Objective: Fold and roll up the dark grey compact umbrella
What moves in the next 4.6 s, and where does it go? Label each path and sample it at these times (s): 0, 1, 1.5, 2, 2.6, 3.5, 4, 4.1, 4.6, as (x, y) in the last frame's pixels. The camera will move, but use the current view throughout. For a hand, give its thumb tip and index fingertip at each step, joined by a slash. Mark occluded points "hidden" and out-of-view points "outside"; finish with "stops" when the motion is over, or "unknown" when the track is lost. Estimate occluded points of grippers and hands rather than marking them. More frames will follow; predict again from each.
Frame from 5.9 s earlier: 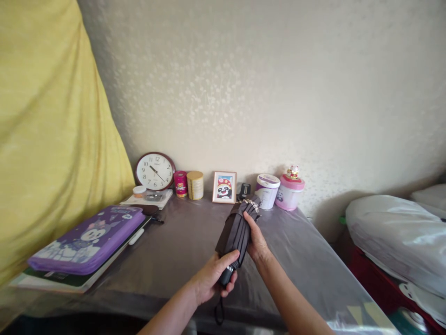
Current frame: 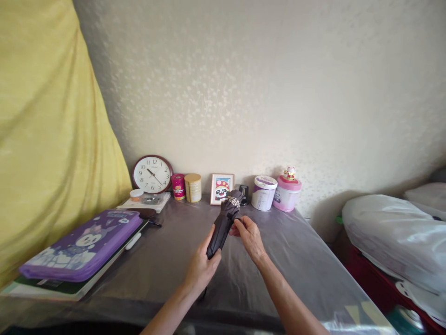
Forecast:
dark grey compact umbrella: (223, 226) (224, 234) (226, 237) (235, 241) (237, 242) (239, 239) (241, 239) (241, 237) (237, 234)
left hand: (218, 249)/(214, 225) (216, 258)/(218, 231) (219, 259)/(219, 233) (230, 264)/(227, 238) (233, 253)/(227, 238) (242, 256)/(237, 255) (243, 250)/(230, 233) (241, 248)/(231, 233) (238, 249)/(228, 231)
right hand: (235, 219)/(236, 227) (235, 230)/(237, 233) (237, 230)/(239, 234) (243, 216)/(239, 221) (245, 216)/(245, 219) (260, 224)/(252, 229) (253, 227)/(251, 229) (251, 227)/(251, 229) (248, 225)/(249, 227)

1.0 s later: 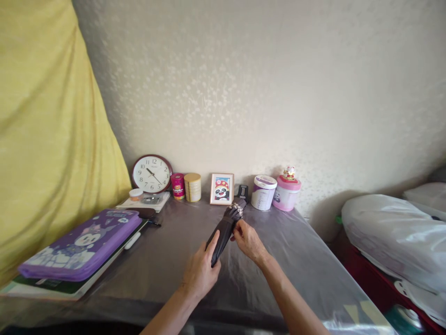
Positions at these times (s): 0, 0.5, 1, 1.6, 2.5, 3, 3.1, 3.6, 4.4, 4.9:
dark grey compact umbrella: (224, 234) (225, 236) (235, 241) (237, 241) (238, 238) (240, 238) (241, 237) (236, 233) (232, 231) (232, 234)
left hand: (215, 257)/(218, 231) (219, 258)/(219, 232) (229, 263)/(226, 237) (232, 253)/(226, 238) (242, 255)/(236, 255) (242, 249)/(229, 233) (240, 247)/(230, 233) (237, 249)/(228, 231) (233, 249)/(223, 229) (235, 259)/(226, 238)
right hand: (235, 230)/(236, 233) (236, 230)/(239, 234) (242, 216)/(239, 221) (245, 216)/(244, 218) (259, 223)/(252, 229) (252, 227)/(250, 229) (251, 226)/(250, 228) (247, 224)/(248, 226) stops

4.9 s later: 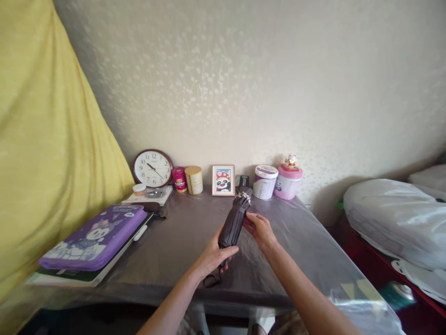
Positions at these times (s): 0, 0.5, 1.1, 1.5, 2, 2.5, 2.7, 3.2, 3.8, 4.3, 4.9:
dark grey compact umbrella: (233, 223) (234, 222) (244, 222) (249, 229) (235, 219) (235, 216) (236, 220) (235, 217) (220, 197) (234, 214) (256, 233)
left hand: (237, 247)/(228, 227) (234, 244)/(230, 226) (234, 247)/(233, 234) (234, 244)/(233, 238) (220, 228)/(217, 217) (215, 227)/(208, 210) (220, 232)/(216, 215) (205, 221)/(203, 211) (195, 223)/(194, 233) (219, 239)/(224, 227) (227, 241)/(225, 247)
right hand: (247, 214)/(249, 216) (250, 213)/(252, 216) (267, 203)/(260, 208) (267, 205)/(263, 208) (270, 205)/(268, 207) (274, 211)/(275, 210) (274, 212)/(275, 210) (273, 214)/(273, 212) (270, 216)/(270, 214) (273, 205)/(264, 208) (276, 204)/(267, 203)

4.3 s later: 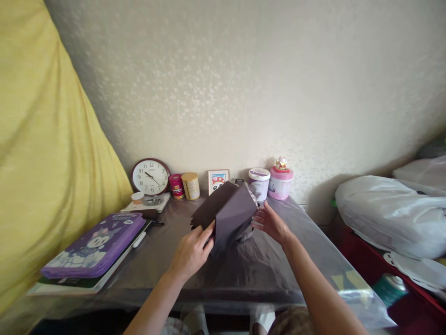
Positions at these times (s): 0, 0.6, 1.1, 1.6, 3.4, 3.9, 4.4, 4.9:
dark grey compact umbrella: (226, 214) (247, 231) (233, 220) (228, 224) (242, 233) (235, 231) (236, 232) (236, 236)
left hand: (213, 238)/(217, 227) (220, 240)/(218, 246) (206, 246)/(212, 239) (196, 237)/(199, 229) (211, 246)/(212, 232) (206, 241)/(198, 227) (205, 243)/(196, 224) (209, 260)/(217, 232)
right hand: (263, 204)/(256, 208) (265, 203)/(258, 203) (267, 202)/(261, 204) (265, 205)/(262, 209) (263, 202)/(261, 201) (258, 206)/(259, 203) (257, 206)/(259, 206) (254, 207)/(256, 207)

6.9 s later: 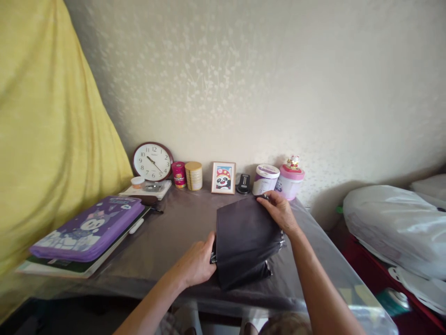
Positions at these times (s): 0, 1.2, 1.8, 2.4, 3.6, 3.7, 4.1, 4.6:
dark grey compact umbrella: (246, 239) (252, 256) (244, 253) (232, 231) (236, 242) (238, 241) (243, 241) (243, 244)
left hand: (215, 262)/(221, 238) (213, 269)/(238, 248) (210, 260)/(230, 234) (199, 243)/(210, 218) (208, 252)/(220, 231) (209, 254)/(221, 235) (210, 259)/(216, 242) (210, 260)/(218, 241)
right hand: (260, 199)/(261, 200) (257, 215)/(256, 214) (251, 219)/(249, 223) (272, 226)/(271, 231) (270, 203)/(270, 200) (267, 200)/(268, 197) (257, 198)/(259, 198) (250, 211)/(247, 206)

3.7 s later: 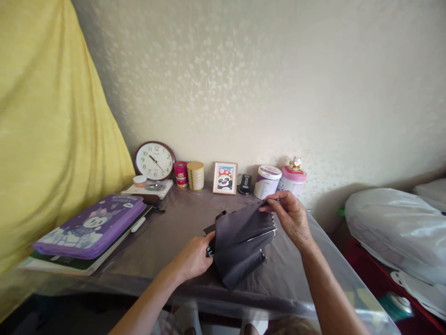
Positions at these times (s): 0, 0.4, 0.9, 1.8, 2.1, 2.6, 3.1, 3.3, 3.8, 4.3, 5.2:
dark grey compact umbrella: (240, 242) (245, 241) (245, 245) (243, 242) (242, 240) (232, 228) (234, 228) (235, 228) (237, 238) (245, 242) (239, 245)
left hand: (211, 254)/(223, 236) (212, 259)/(218, 242) (212, 260)/(220, 241) (209, 251)/(223, 226) (208, 249)/(219, 225) (201, 239)/(209, 218) (201, 238)/(209, 216) (202, 239)/(209, 216) (209, 248)/(221, 228) (217, 262)/(227, 253) (213, 258)/(229, 233)
right hand: (271, 201)/(271, 198) (259, 199)/(261, 199) (252, 211)/(249, 206) (276, 200)/(269, 205) (278, 200)/(267, 206) (269, 232)/(270, 231) (270, 234)/(266, 225) (273, 225)/(271, 222) (274, 207)/(273, 204) (257, 207)/(258, 206) (241, 224)/(237, 223)

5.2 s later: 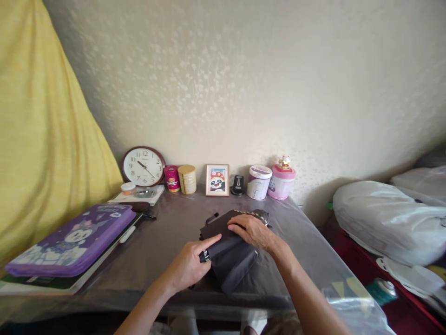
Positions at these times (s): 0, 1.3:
dark grey compact umbrella: (232, 246) (226, 228)
left hand: (206, 261)/(222, 235) (199, 240)/(202, 218)
right hand: (233, 225)/(229, 225) (258, 237)/(257, 229)

